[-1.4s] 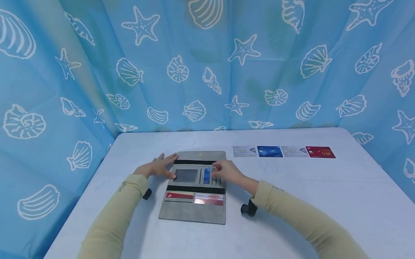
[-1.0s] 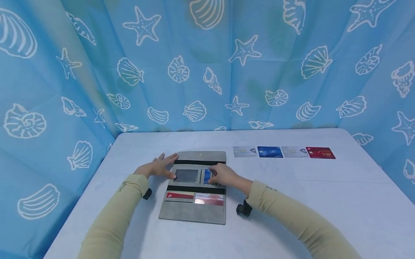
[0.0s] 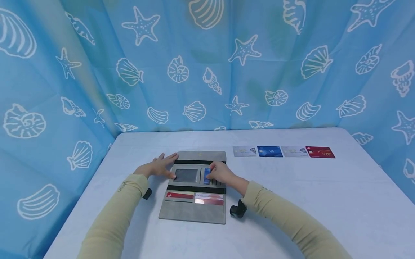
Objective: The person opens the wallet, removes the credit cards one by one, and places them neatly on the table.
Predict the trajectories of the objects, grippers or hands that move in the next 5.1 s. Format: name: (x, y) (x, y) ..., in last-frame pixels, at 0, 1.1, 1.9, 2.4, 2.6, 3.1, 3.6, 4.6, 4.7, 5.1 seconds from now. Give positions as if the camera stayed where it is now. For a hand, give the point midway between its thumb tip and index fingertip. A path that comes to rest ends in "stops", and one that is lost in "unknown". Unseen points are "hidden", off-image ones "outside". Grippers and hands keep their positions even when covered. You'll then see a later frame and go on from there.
blue VIP card: (207, 176) (212, 176) (219, 176) (231, 172) (236, 170) (242, 167) (246, 165) stops
right hand: (211, 171) (219, 171) (230, 169) (243, 166) (247, 164) (254, 161) (257, 159) stops

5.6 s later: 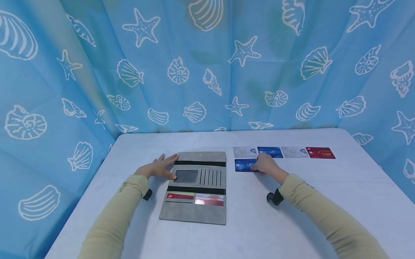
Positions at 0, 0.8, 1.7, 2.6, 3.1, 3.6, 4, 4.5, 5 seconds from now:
right hand: (256, 163) (255, 164) (255, 163) (229, 190) (224, 199) stops

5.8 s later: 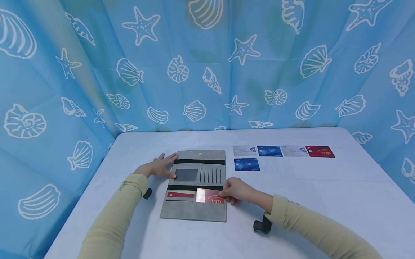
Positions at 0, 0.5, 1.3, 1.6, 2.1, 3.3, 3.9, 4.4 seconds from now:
red VIP card: (210, 196) (210, 195) (212, 190) (215, 185) (223, 180) (254, 163) (265, 158) (272, 158)
right hand: (224, 192) (224, 192) (224, 183) (227, 175) (235, 170) (265, 156) (276, 151) (282, 150)

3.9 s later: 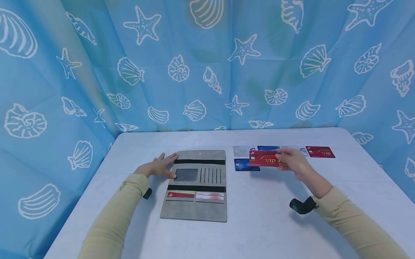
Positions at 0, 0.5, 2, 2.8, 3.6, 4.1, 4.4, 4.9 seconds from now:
red VIP card: (265, 158) (272, 158) (275, 164) stops
right hand: (276, 151) (282, 150) (284, 159) (281, 163) (280, 163) (280, 163) (280, 163) (279, 156)

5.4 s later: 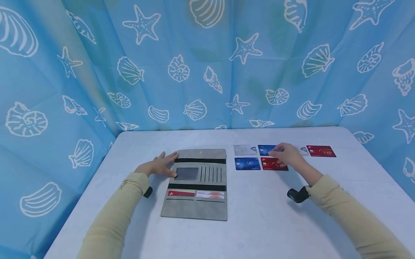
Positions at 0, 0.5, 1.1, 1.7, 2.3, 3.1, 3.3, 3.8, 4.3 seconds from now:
right hand: (273, 151) (256, 156) (239, 169) (228, 183) (223, 192) stops

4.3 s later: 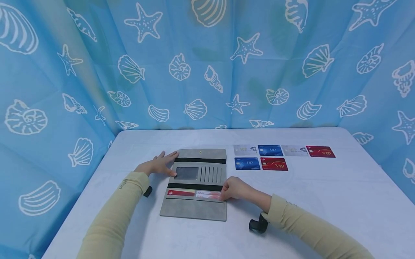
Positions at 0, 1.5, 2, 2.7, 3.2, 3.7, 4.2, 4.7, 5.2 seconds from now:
white card with red circles: (210, 194) (210, 190) (210, 190) (216, 184) (231, 177) (244, 170) (258, 164) (273, 160) (286, 157)
right hand: (223, 194) (223, 184) (222, 185) (227, 175) (240, 166) (254, 161) (267, 157) (283, 152) (296, 150)

